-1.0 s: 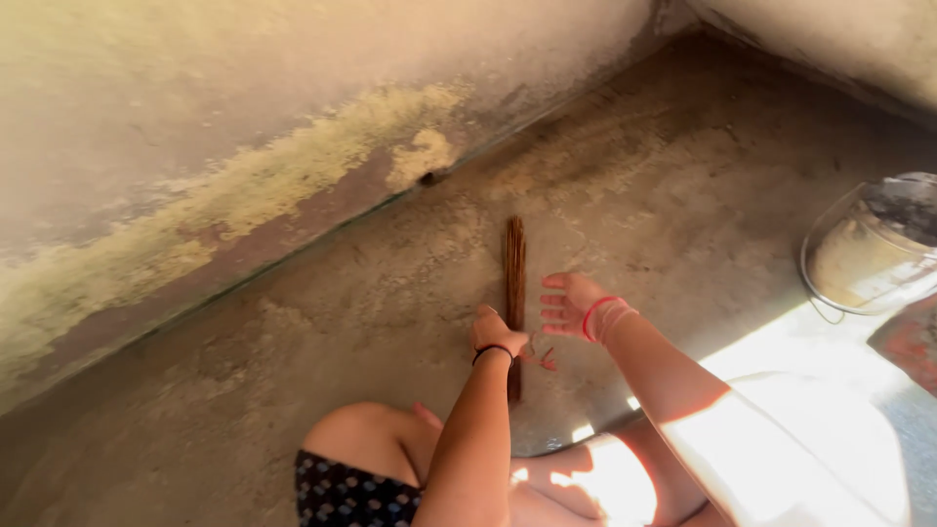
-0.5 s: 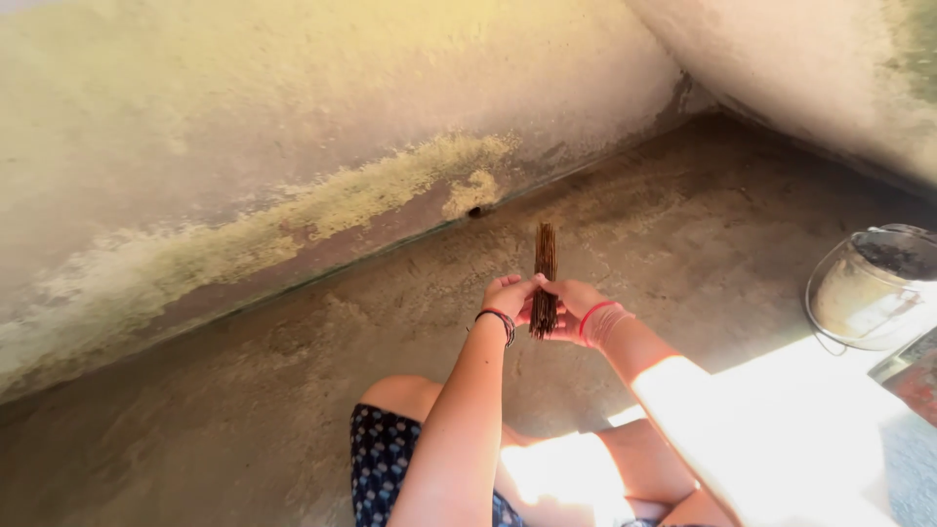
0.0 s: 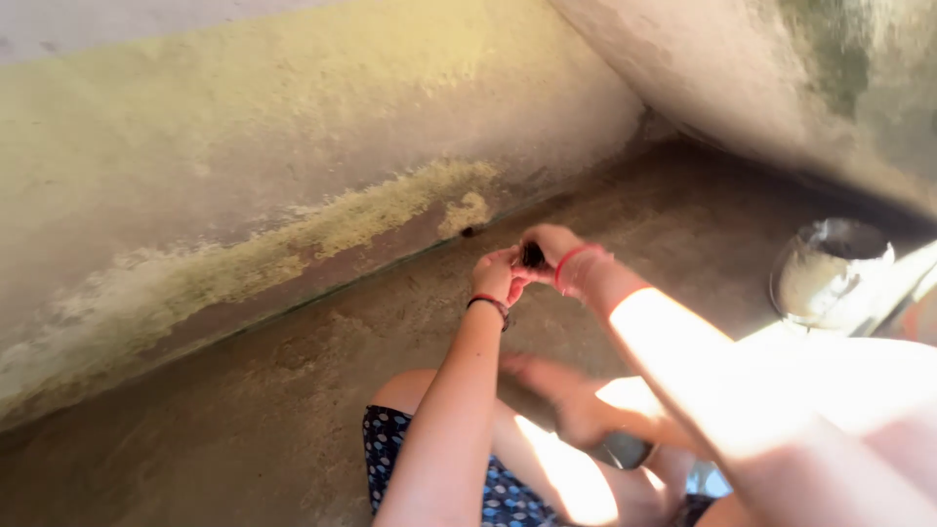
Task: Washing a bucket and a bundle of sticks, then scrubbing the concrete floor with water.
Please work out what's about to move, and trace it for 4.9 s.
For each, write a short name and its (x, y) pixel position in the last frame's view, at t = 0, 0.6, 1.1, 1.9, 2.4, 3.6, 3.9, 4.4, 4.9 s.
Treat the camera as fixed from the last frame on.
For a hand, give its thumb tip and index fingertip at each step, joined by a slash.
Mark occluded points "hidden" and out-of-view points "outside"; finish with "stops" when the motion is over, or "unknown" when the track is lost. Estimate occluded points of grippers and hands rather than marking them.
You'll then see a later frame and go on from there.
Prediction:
bundle of brown sticks (broom): (531, 261) (840, 279) outside outside outside (879, 328) (844, 334) outside outside
left hand: (517, 246)/(520, 254) (798, 254)/(814, 269) (931, 348)/outside outside outside (908, 352)/(897, 348) (877, 338)/(857, 309) outside outside
right hand: (525, 239)/(520, 249) (856, 254)/(842, 277) outside outside outside outside outside outside outside

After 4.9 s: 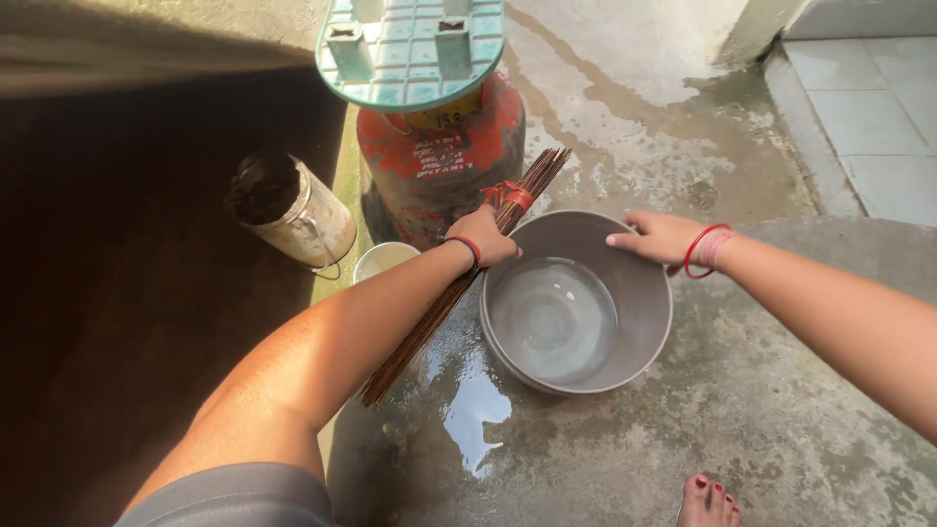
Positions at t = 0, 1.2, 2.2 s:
bundle of brown sticks (broom): (466, 278) (584, 218) (550, 272)
grey plastic bucket: (575, 303) (672, 290) (692, 246)
left hand: (519, 255)/(488, 220) (612, 229)/(590, 183) (593, 207)/(584, 218)
right hand: (608, 239)/(619, 236) (685, 214)/(701, 177) (640, 292)/(636, 263)

